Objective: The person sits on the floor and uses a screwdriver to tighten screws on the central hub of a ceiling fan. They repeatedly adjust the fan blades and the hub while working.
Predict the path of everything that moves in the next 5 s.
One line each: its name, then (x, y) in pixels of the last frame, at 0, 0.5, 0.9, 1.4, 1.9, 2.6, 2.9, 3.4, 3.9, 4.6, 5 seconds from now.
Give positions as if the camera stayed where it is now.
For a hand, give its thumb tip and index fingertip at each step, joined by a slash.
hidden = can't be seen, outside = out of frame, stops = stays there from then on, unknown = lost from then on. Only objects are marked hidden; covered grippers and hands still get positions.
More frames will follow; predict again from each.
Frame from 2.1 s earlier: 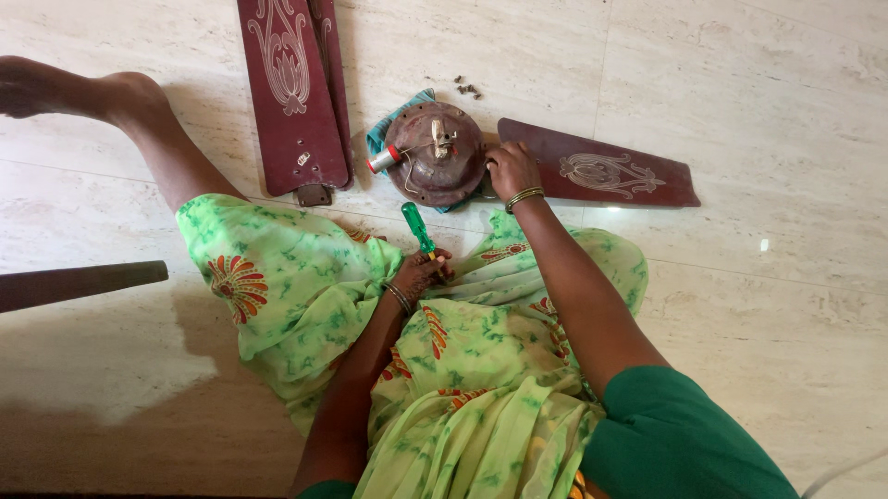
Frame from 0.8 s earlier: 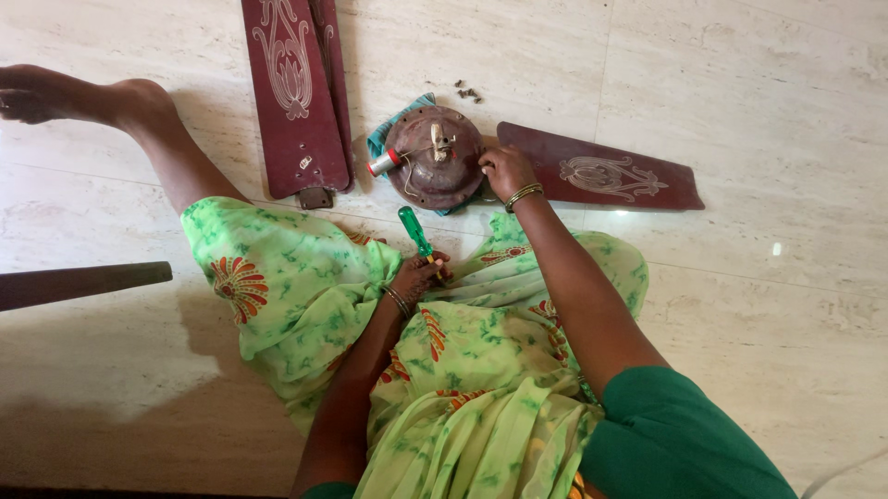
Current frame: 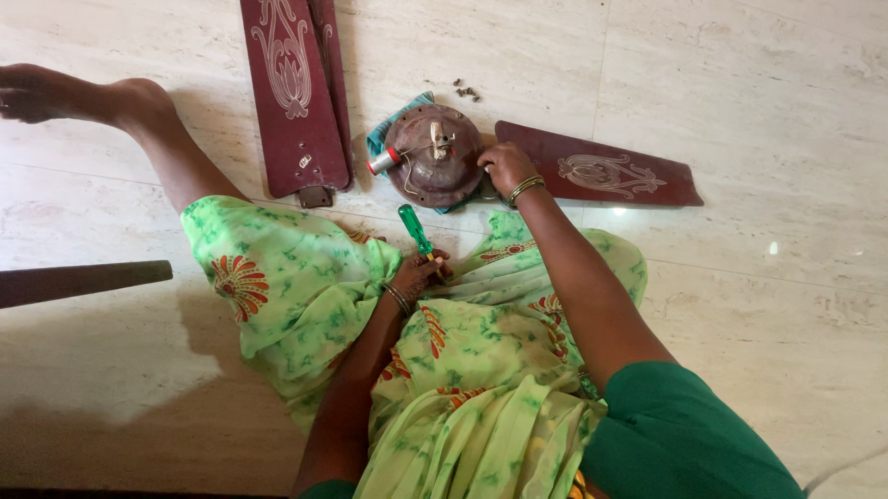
green-handled screwdriver: (422, 243) (422, 242) (423, 241) (421, 241) (423, 243) (421, 242) (413, 234) (438, 225) (537, 148) (598, 164) (590, 164)
left hand: (440, 259)/(445, 258) (440, 258)/(445, 257) (439, 259)/(444, 257) (438, 259)/(444, 259) (440, 260)/(446, 259) (438, 259)/(443, 257) (431, 248)/(439, 245) (458, 241)/(462, 234) (485, 289)/(482, 283) (479, 196)/(478, 183) (487, 172)/(500, 158)
right hand: (488, 167)/(482, 164) (488, 167)/(484, 162) (488, 166)/(482, 163) (487, 167)/(482, 164) (484, 168)/(482, 164) (486, 168)/(479, 158) (468, 228)/(467, 220) (458, 269)/(447, 254) (546, 188)/(532, 186) (562, 169)/(561, 163) (554, 166)/(556, 161)

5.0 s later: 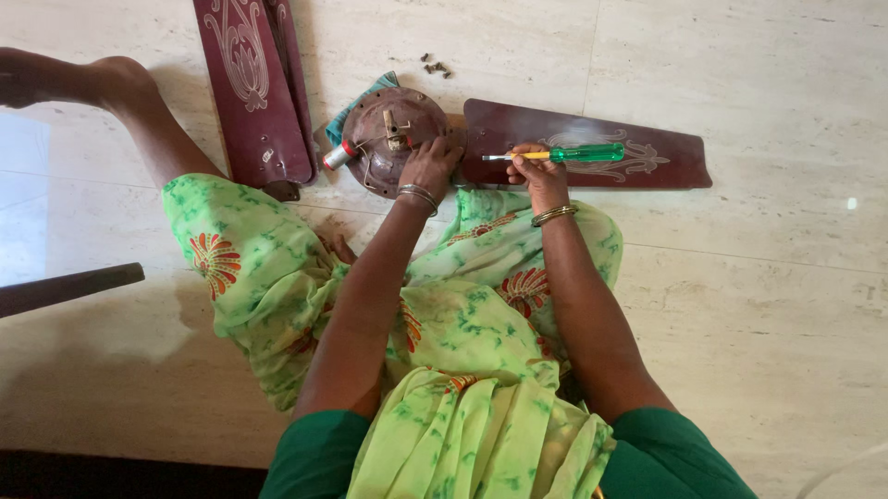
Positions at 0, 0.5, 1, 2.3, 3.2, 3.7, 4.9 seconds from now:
green-handled screwdriver: (559, 154) (551, 152) (547, 147) (533, 128) (545, 128) (540, 150) (529, 153)
left hand: (444, 167)/(459, 150) (446, 155)/(452, 154) (444, 149)/(450, 144) (448, 152)/(452, 147) (447, 150)/(452, 148) (444, 153)/(449, 148) (450, 156)/(446, 154)
right hand: (517, 158)/(520, 151) (506, 160)/(508, 154) (504, 160)/(505, 154) (524, 156)/(521, 153) (526, 150)/(519, 150) (509, 157)/(507, 152) (501, 157)/(500, 152)

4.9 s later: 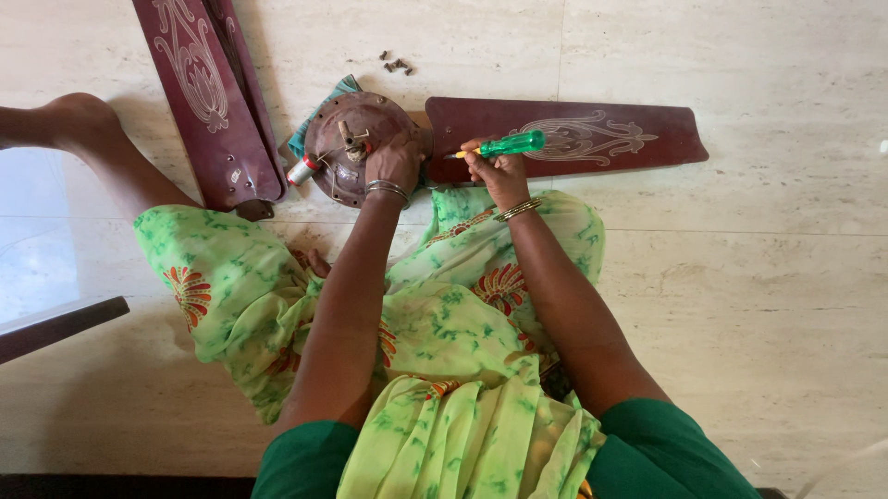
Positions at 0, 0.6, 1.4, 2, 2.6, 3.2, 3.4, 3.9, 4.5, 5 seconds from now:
green-handled screwdriver: (497, 147) (476, 150) (470, 152) (466, 146) (457, 149) (456, 141) (463, 144) (469, 144) (466, 147) (472, 142)
left hand: (421, 156)/(417, 155) (417, 157)/(416, 143) (423, 157)/(415, 146) (419, 157)/(414, 146) (422, 158)/(415, 150) (417, 161)/(416, 141) (446, 162)/(446, 136) outside outside (411, 188)/(410, 162)
right hand: (467, 154)/(467, 149) (446, 154)/(448, 149) (446, 156)/(449, 149) (448, 151)/(449, 143) (442, 152)/(442, 144) (443, 148)/(442, 138) (437, 152)/(444, 142) (449, 149)/(450, 142) stops

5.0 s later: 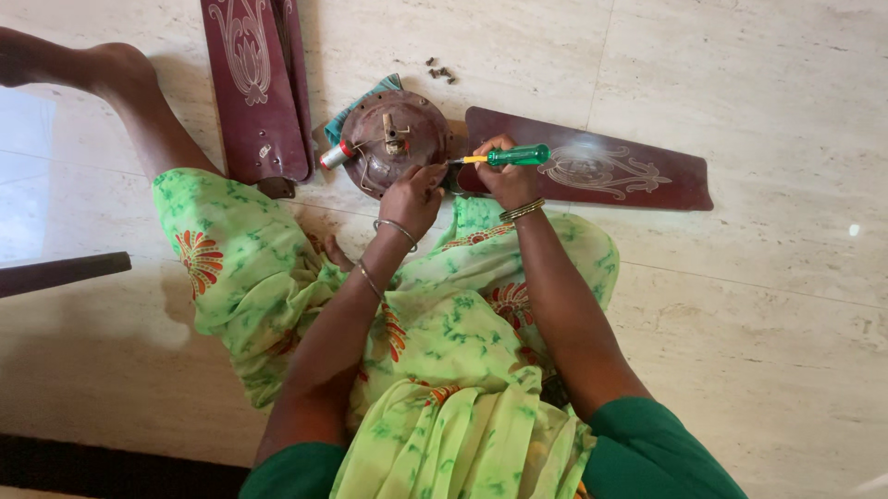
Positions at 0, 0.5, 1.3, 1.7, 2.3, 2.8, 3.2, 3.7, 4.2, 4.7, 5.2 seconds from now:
green-handled screwdriver: (502, 157) (507, 155) (504, 158) (505, 157) (499, 160) (495, 157) (493, 154) (495, 154) (491, 155) (490, 157) (482, 156)
left hand: (441, 189)/(444, 164) (443, 176)/(436, 159) (448, 163)/(442, 155) (446, 162)/(442, 158) (445, 164)/(439, 160) (447, 166)/(441, 158) stops

